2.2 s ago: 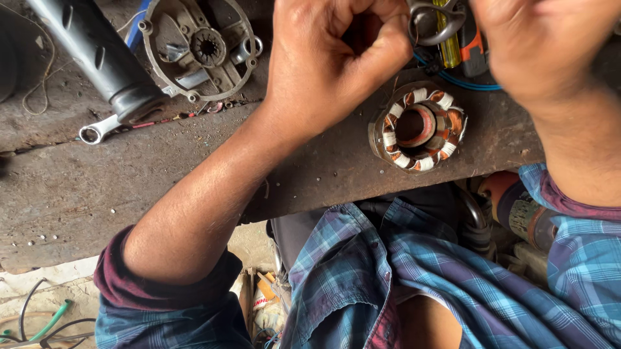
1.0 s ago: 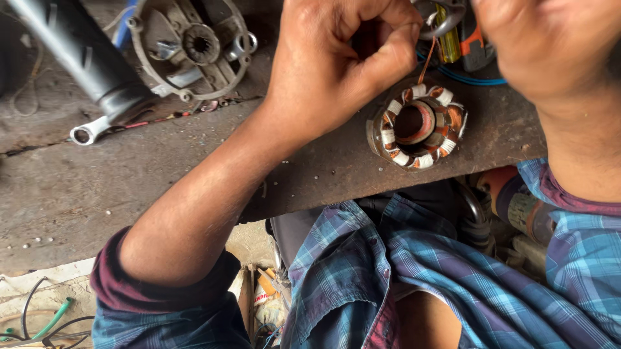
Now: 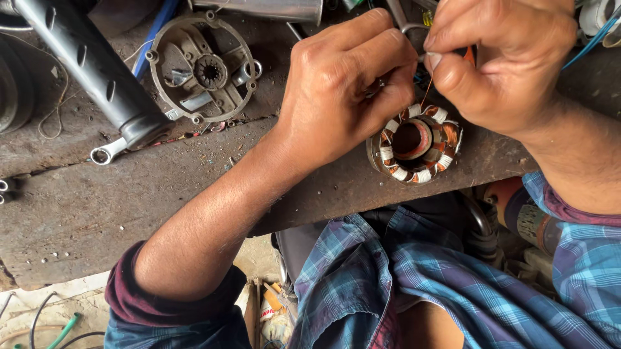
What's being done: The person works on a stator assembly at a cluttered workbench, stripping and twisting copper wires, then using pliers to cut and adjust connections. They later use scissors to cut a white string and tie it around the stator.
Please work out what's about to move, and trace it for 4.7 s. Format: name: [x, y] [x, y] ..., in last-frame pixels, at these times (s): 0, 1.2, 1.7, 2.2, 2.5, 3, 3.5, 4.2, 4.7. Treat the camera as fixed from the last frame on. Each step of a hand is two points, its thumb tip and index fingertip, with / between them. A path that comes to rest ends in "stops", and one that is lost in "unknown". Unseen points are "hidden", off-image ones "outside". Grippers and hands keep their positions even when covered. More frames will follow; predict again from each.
thin copper wire: [428, 85] [420, 33] [420, 36] [425, 41] [406, 15] hidden hidden hidden hidden
left hand: [404, 76]/[399, 70] [408, 50]/[402, 39] [411, 50]/[405, 39] [413, 54]/[409, 43] [396, 32]/[392, 18] [381, 27]/[376, 12] [398, 32]/[415, 14] [386, 33]/[411, 1] [389, 41]/[416, 12]
right hand: [429, 57]/[441, 50] [451, 33]/[457, 32] [439, 31]/[445, 30] [440, 30]/[448, 36] [481, 13]/[486, 29] [450, 29]/[457, 22] [411, 24]/[441, 15] [425, 37]/[458, 26] [406, 42]/[426, 28]

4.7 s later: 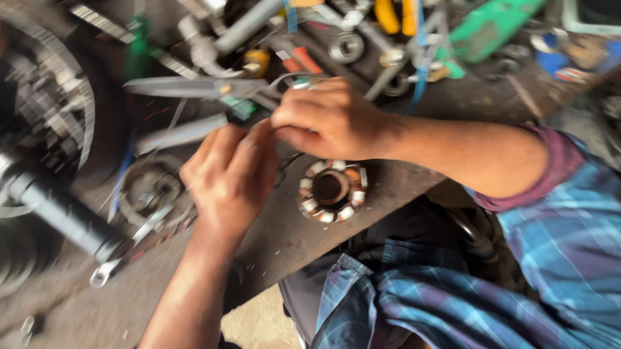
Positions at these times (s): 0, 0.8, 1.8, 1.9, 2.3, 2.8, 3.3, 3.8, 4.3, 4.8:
thin copper wire: hidden [270, 128] hidden hidden hidden hidden hidden hidden hidden [258, 139]
left hand: [266, 137]/[267, 120] [275, 154]/[262, 142] [271, 154]/[266, 134] [273, 151]/[270, 134] [270, 146]/[274, 129] [268, 143]/[271, 128] [263, 142]/[267, 125] [264, 142]/[264, 125] [256, 147]/[234, 119] [233, 130]/[217, 116]
right hand: [277, 133]/[281, 124] [276, 138]/[283, 126] [282, 135]/[283, 131] [283, 137]/[285, 135] [287, 143]/[286, 134] [283, 141]/[283, 136] [282, 143]/[281, 138] [283, 144]/[282, 139] [299, 117]/[302, 108] [306, 138]/[310, 127]

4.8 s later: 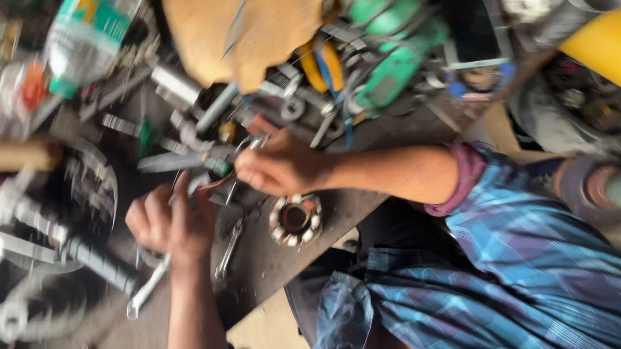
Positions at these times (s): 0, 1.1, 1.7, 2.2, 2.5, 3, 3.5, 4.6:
thin copper wire: [215, 183] [242, 186] [231, 189] [229, 186] hidden hidden hidden hidden
left hand: [200, 179]/[186, 171] [233, 200]/[217, 206] [226, 202]/[213, 181] [232, 200]/[220, 187] [212, 195]/[197, 185] [195, 186]/[187, 187] [196, 186]/[190, 189] [210, 191]/[205, 191]
right hand: [250, 176]/[250, 168] [252, 172]/[262, 166] [237, 186]/[240, 181] [233, 185]/[234, 180] [243, 165]/[244, 159] [267, 187]/[311, 36] [276, 198]/[317, 58] [258, 154]/[223, 115]

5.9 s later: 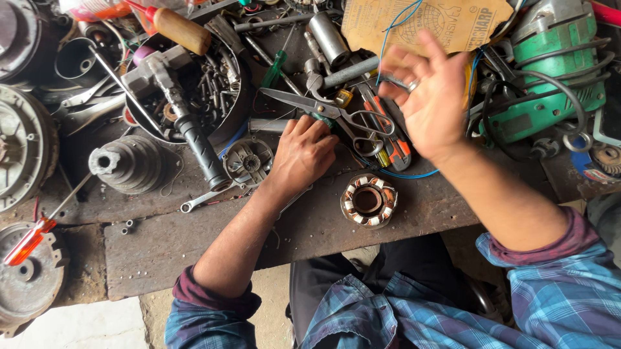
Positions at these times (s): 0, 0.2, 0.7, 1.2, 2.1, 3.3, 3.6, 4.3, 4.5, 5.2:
spool of white string: hidden hidden hidden hidden [413, 100] [388, 127] [378, 136] [444, 164] [492, 206] [583, 236]
length of white string: hidden hidden hidden hidden hidden [352, 139] [344, 130] [351, 132] [397, 161] [442, 304]
left hand: [330, 152]/[336, 139] [331, 153]/[336, 140] [344, 153]/[343, 124] [346, 157]/[342, 128] [329, 145]/[333, 134] [337, 150]/[336, 145] [344, 143]/[337, 143] [288, 109]/[277, 128] [323, 131]/[309, 150] [127, 261]/[147, 279]
right hand: [467, 54]/[420, 33] [550, 38]/[460, 16] [459, 51]/[411, 42] [423, 89]/[409, 39] [448, 62]/[405, 55] [395, 112]/[377, 93] [374, 131]/[366, 102] [428, 183]/[420, 129] [500, 208]/[484, 159] outside/[591, 211]

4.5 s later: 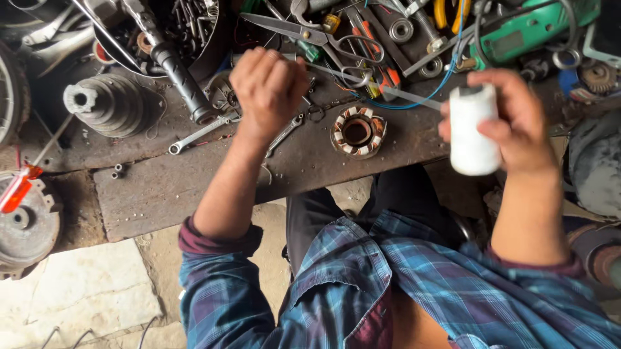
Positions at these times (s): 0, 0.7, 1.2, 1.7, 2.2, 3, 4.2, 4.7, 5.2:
spool of white string: [475, 130] [568, 163] [540, 137] [507, 141] [501, 147] [492, 151] [495, 149] hidden hidden
large metal scissors: [311, 36] [311, 36] [311, 36] [311, 36] hidden hidden hidden hidden [501, 207]
length of white string: [378, 87] [421, 229] [344, 231] [389, 226] [439, 266] [402, 223] [358, 209] [367, 215] [412, 245]
left hand: [301, 57]/[287, 78] [106, 190]/[131, 210] [105, 226]/[127, 222] [396, 270]/[403, 267] [418, 161]/[420, 172] [380, 194]/[385, 183] [321, 192]/[322, 184] [307, 186]/[309, 178] [342, 233]/[342, 231]
right hand: [482, 130]/[471, 83] [616, 164]/[579, 138] [526, 137]/[589, 125] [472, 145]/[549, 130] [468, 154]/[535, 136] [487, 152]/[535, 132] [376, 127]/[373, 122] unknown

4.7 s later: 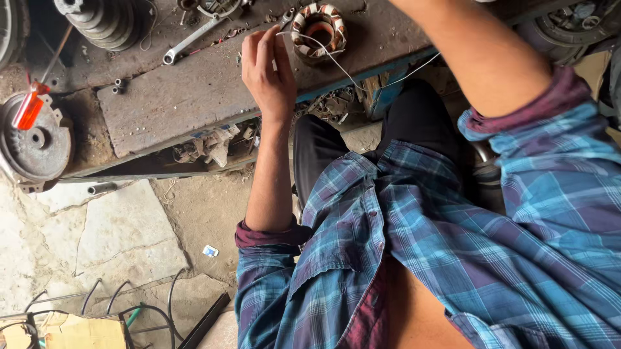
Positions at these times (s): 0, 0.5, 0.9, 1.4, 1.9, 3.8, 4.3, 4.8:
spool of white string: hidden hidden hidden hidden hidden hidden [384, 47] [378, 63]
large metal scissors: hidden [530, 81] [540, 131] [554, 120] [560, 109] [506, 104] stops
length of white string: [347, 76] [393, 95] [485, 52] [464, 60] [449, 79] hidden [389, 79] [337, 128]
left hand: [276, 40]/[275, 28] [313, 85]/[311, 81] [486, 77]/[482, 70] [460, 36]/[453, 37] [447, 92]/[448, 90] unknown

